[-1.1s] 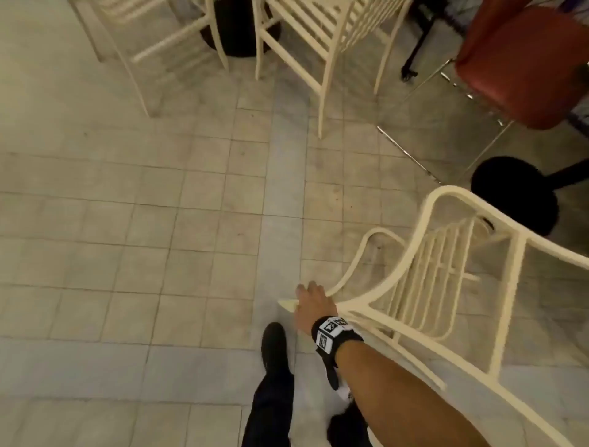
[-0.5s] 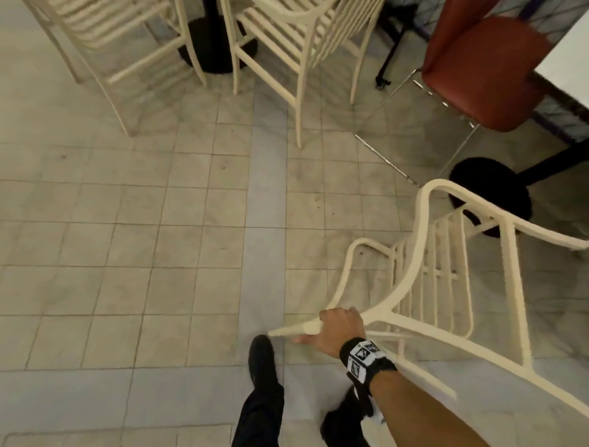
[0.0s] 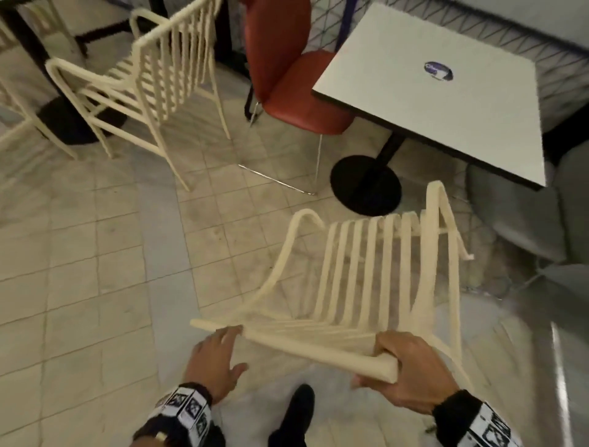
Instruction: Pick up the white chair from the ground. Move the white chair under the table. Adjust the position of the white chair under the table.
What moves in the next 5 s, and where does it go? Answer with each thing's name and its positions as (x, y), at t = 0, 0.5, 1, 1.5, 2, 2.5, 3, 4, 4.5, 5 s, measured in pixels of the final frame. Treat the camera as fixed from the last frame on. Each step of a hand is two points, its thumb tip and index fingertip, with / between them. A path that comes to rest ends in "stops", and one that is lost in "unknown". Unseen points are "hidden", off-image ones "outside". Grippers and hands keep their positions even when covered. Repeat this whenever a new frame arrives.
white slatted armchair: (364, 290) (465, 328) (444, 325) (397, 306) (399, 295) (402, 223) (398, 176) (405, 165) (405, 164) (401, 169)
left hand: (248, 363)/(241, 328) (419, 392)/(411, 370) (386, 357)/(387, 343) (294, 342)/(301, 317) (292, 315)/(297, 300) (323, 226)/(323, 222) (337, 184)/(336, 179) (356, 176)/(352, 172) (356, 174)/(353, 171) (341, 174)/(340, 174)
right hand: (352, 387)/(384, 366) outside outside (461, 444)/(464, 424) (466, 419)/(444, 397) (475, 301)/(460, 293) (469, 244)/(459, 234) (487, 230)/(491, 229) (487, 225)/(481, 216) (478, 235)/(464, 226)

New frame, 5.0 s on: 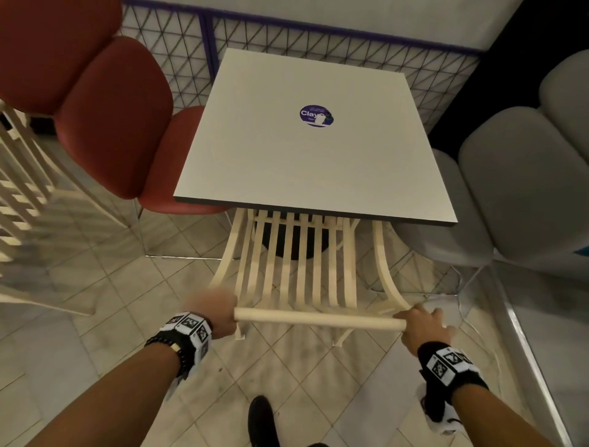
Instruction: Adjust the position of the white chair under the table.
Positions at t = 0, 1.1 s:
white slatted armchair: (302, 275) (322, 276)
left hand: (231, 317)/(232, 310) (253, 343)/(243, 299)
right hand: (409, 330)/(392, 318) (391, 365)/(403, 315)

